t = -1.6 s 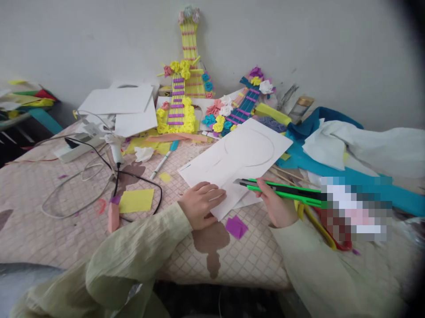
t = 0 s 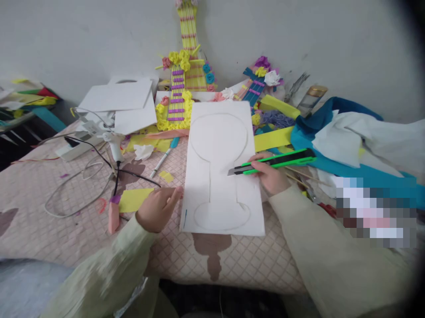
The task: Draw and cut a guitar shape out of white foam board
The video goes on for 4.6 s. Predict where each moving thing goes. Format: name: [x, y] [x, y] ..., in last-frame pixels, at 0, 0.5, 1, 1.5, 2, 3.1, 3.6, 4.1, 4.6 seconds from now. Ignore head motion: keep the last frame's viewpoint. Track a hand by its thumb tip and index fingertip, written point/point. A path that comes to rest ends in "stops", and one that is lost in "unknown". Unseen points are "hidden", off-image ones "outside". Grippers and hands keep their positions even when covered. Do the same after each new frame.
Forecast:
green and black utility knife: [274, 162] [288, 187] [284, 194] [286, 195] [285, 195] [286, 198] [291, 200] [295, 207] [300, 220]
left hand: [182, 188]/[184, 195] [234, 241]/[234, 218] [235, 241]/[233, 217] [235, 239]/[233, 217] [235, 239]/[233, 217] [238, 235]/[238, 213] [235, 232]/[237, 213] stops
right hand: [252, 163]/[251, 164] [256, 192]/[252, 184] [254, 199]/[249, 196] [256, 200]/[249, 196] [255, 200]/[249, 196] [258, 202]/[249, 198] [262, 203]/[253, 199] [265, 206]/[256, 200] [268, 213]/[262, 205]

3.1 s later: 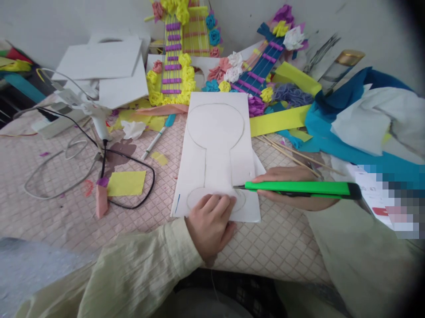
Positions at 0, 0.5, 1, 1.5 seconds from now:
green and black utility knife: [299, 188] [304, 190] [308, 198] [313, 214]
right hand: [262, 191]/[252, 185] [267, 192]/[257, 187] [271, 196]/[261, 189] [273, 204]/[268, 195]

